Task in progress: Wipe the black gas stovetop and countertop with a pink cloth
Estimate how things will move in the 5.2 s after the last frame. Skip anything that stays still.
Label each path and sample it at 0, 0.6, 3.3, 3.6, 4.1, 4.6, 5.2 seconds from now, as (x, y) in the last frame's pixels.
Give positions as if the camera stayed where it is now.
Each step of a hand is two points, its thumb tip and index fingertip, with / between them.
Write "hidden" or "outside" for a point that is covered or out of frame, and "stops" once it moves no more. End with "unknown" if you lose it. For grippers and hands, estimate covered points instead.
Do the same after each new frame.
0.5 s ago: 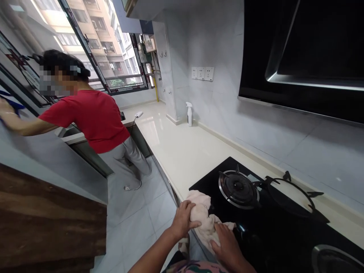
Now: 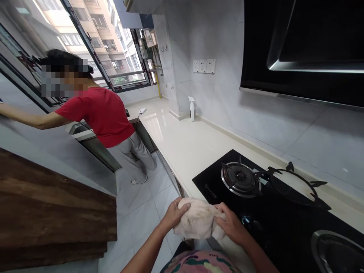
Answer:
pink cleaning cloth: (198, 220) (219, 227) (174, 163) (187, 187) (173, 165) (195, 151) (197, 173)
right hand: (217, 218)/(218, 216) (226, 216)/(226, 207) unknown

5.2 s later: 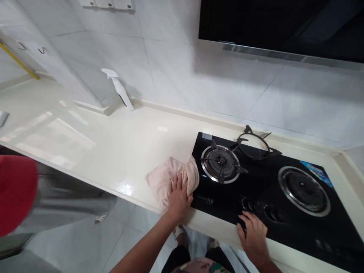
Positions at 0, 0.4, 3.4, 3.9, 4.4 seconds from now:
pink cleaning cloth: (173, 179) (221, 205) (225, 206) stops
left hand: (189, 195)/(189, 179) (248, 233)/(241, 206) unknown
right hand: (239, 224)/(239, 218) (250, 228)/(247, 221) unknown

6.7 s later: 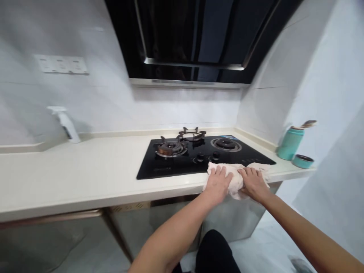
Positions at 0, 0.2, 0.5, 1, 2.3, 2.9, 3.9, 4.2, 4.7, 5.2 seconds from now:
pink cleaning cloth: (235, 179) (207, 185) (158, 193) (96, 200) (235, 180) (210, 189) (210, 181) (207, 186) (203, 231) (255, 235)
left hand: (226, 190)/(230, 175) (195, 198)/(199, 180) (142, 209)/(142, 188) (80, 215)/(81, 193) (224, 187)/(225, 176) (189, 189)/(187, 176) (183, 161)/(181, 161) (186, 166)/(182, 164) (210, 186)/(213, 185) (246, 210)/(240, 222)
right hand: (242, 186)/(237, 171) (214, 191)/(208, 177) (163, 204)/(155, 187) (97, 202)/(93, 194) (242, 185)/(238, 171) (226, 185)/(220, 175) (243, 158)/(243, 161) (237, 152)/(233, 148) (205, 212)/(197, 223) unknown

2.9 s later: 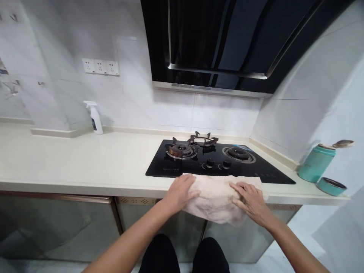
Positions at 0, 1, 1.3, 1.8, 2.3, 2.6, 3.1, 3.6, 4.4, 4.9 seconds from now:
pink cleaning cloth: (217, 197) (220, 190) (217, 195) (209, 240) (269, 260) outside outside (324, 268) (296, 215) (224, 157)
left hand: (196, 193)/(196, 180) (194, 164)/(192, 163) (196, 169)/(192, 167) (219, 193)/(222, 192) (256, 227)/(248, 239) (273, 241)/(262, 238) (255, 231)/(253, 228) (253, 211)/(253, 219) (234, 152)/(231, 156) (199, 112)/(199, 115)
right hand: (235, 197)/(230, 184) (258, 170)/(257, 174) (252, 163)/(248, 159) (210, 219)/(201, 229) unknown

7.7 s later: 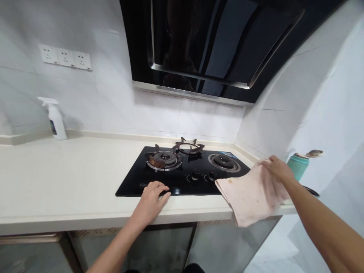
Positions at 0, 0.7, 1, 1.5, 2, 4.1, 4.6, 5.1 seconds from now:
pink cleaning cloth: (253, 194) (249, 199) (259, 192) (250, 193) (187, 200) (53, 225) (156, 210) (204, 213)
left hand: (168, 192)/(169, 190) (169, 193)/(170, 190) (169, 193)/(169, 190) (171, 195)/(170, 189) (166, 188)/(164, 177) (78, 237)/(90, 205) (169, 220)/(172, 203) (208, 222)/(217, 212)
right hand: (264, 160)/(266, 161) (240, 182)/(237, 179) (245, 182)/(245, 177) (231, 189)/(236, 178) (164, 205)/(171, 185) unknown

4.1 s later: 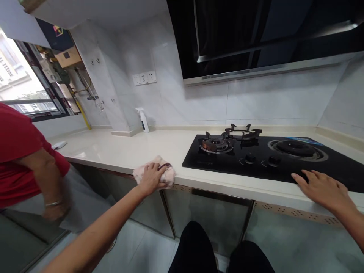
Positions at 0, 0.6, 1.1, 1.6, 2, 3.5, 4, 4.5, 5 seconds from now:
pink cleaning cloth: (154, 174) (210, 179) (260, 192) (151, 172) (179, 173) (299, 195) outside (302, 193) outside
left hand: (165, 183)/(168, 167) (222, 189)/(224, 176) (265, 201)/(277, 194) (160, 178)/(162, 167) (187, 182)/(190, 170) (221, 168)/(216, 162) (220, 167)/(216, 163) (217, 167)/(215, 162) (220, 170)/(217, 163)

